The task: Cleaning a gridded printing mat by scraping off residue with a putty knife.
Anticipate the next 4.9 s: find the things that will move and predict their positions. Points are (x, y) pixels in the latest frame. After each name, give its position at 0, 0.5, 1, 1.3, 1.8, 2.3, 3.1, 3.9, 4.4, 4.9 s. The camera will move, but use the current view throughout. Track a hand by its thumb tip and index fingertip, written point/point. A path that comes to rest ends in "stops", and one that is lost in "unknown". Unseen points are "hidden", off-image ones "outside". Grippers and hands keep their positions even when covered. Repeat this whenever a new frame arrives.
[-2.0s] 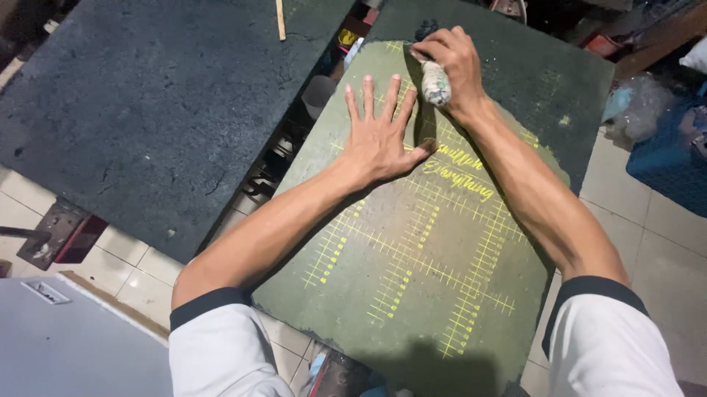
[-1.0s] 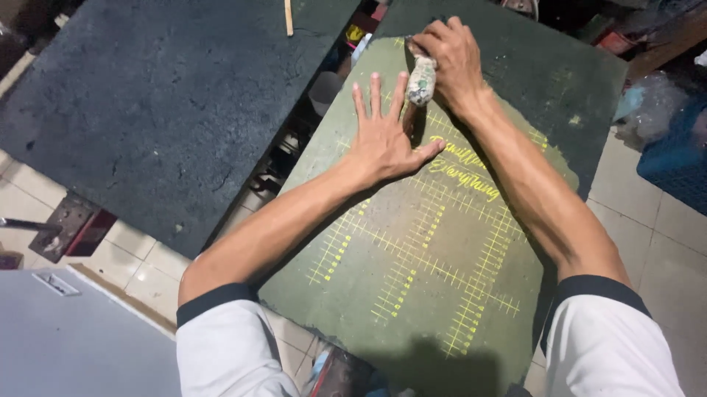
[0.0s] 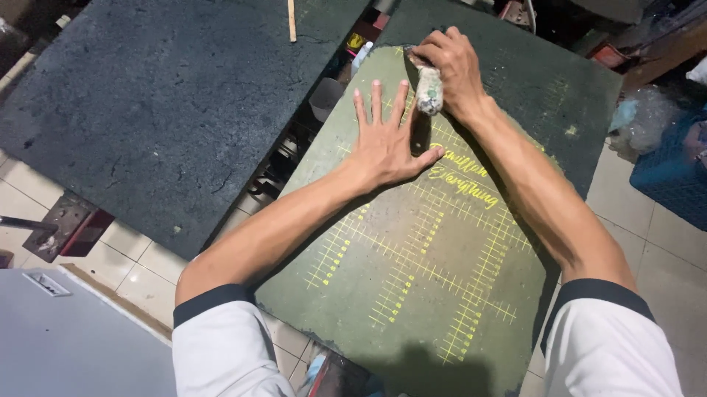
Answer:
putty knife with a white wrapped handle: (428, 79) (430, 76) (435, 67) (425, 79) (422, 77) (424, 76) (427, 77) (428, 77) (420, 75) (416, 67)
left hand: (444, 150)/(421, 90) (444, 150)/(421, 90) (444, 149)/(421, 88) (444, 149)/(421, 98) (441, 134)/(423, 89) (438, 124)/(417, 80) (440, 129)/(419, 78) (439, 127)/(418, 83) (438, 128)/(417, 82) (441, 129)/(405, 72)

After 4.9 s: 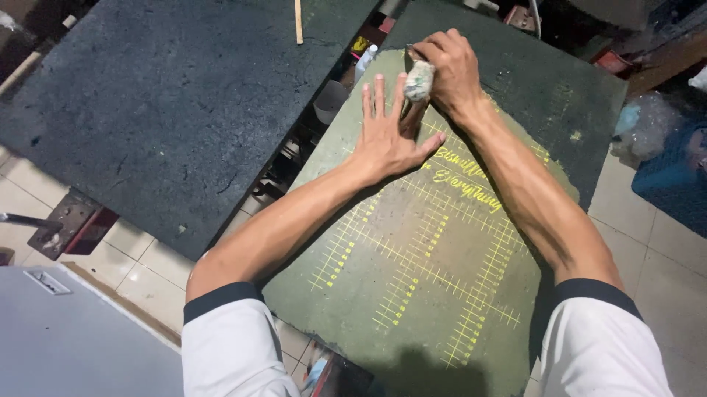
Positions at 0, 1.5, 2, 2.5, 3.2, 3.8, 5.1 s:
left hand: (446, 135)/(410, 78) (446, 135)/(421, 89) (447, 135)/(425, 86) (445, 134)/(422, 90) stops

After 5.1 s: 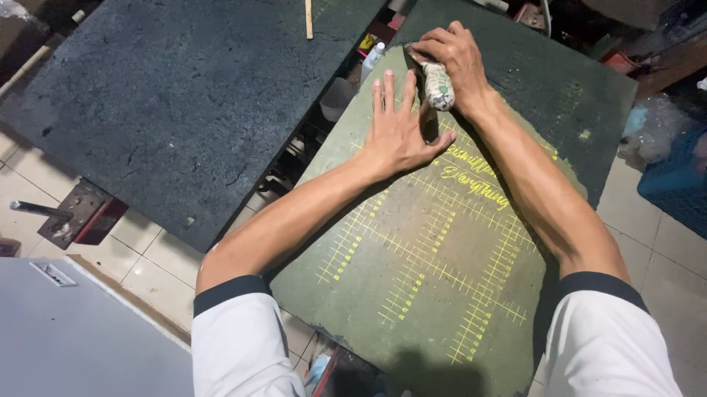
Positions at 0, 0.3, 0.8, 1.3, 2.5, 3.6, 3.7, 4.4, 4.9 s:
putty knife with a white wrapped handle: (434, 75) (437, 80) (427, 77) (509, 50) (474, 53) (431, 91) stops
left hand: (455, 134)/(432, 92) (455, 134)/(433, 80) (455, 135)/(429, 107) (440, 106)/(425, 86) (407, 86)/(415, 74) (441, 124)/(410, 77) stops
right hand: (420, 52)/(418, 45) (415, 57)/(417, 47) (413, 55)/(416, 45) (463, 25)/outside (421, 93)/(423, 83) (424, 70)/(412, 57) (424, 67)/(411, 56) (413, 64)/(409, 53) (414, 65)/(406, 55)

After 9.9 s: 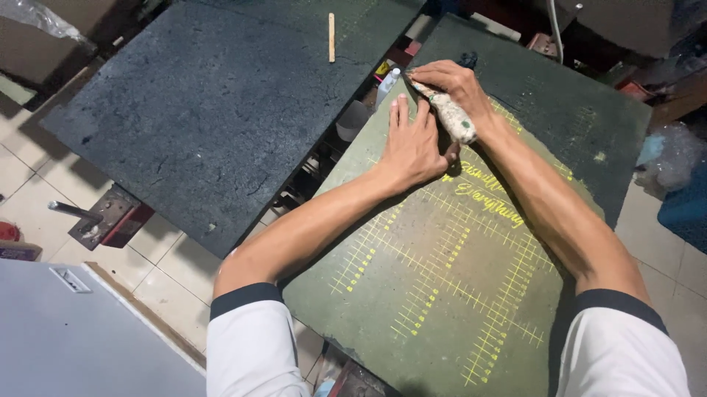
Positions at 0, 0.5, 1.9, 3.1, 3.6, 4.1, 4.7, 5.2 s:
putty knife with a white wrapped handle: (444, 106) (449, 110) (452, 99) (442, 120) (438, 124) (433, 113) (436, 91) (440, 102)
left hand: (461, 142)/(426, 111) (455, 135)/(426, 114) (440, 119)/(429, 111) (430, 144)/(427, 106) (438, 156)/(425, 102) (450, 144)/(428, 97) (448, 137)/(414, 92) (449, 136)/(428, 100)
right hand: (423, 87)/(412, 77) (423, 91)/(412, 82) (433, 80)/(427, 66) (432, 98)/(429, 88) (433, 99)/(430, 80) (433, 91)/(433, 75) (439, 85)/(436, 70) (428, 92)/(432, 77)

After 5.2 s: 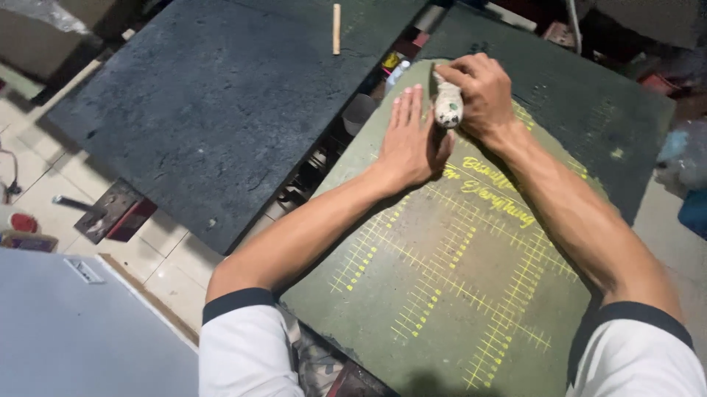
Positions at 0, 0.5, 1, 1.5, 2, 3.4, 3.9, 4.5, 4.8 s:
left hand: (455, 131)/(433, 93) (454, 135)/(427, 89) (455, 133)/(418, 86) (462, 137)/(433, 93) stops
right hand: (434, 85)/(437, 69) (435, 85)/(439, 67) (432, 78)/(441, 67) (443, 79)/(445, 64) (441, 72)/(438, 61) stops

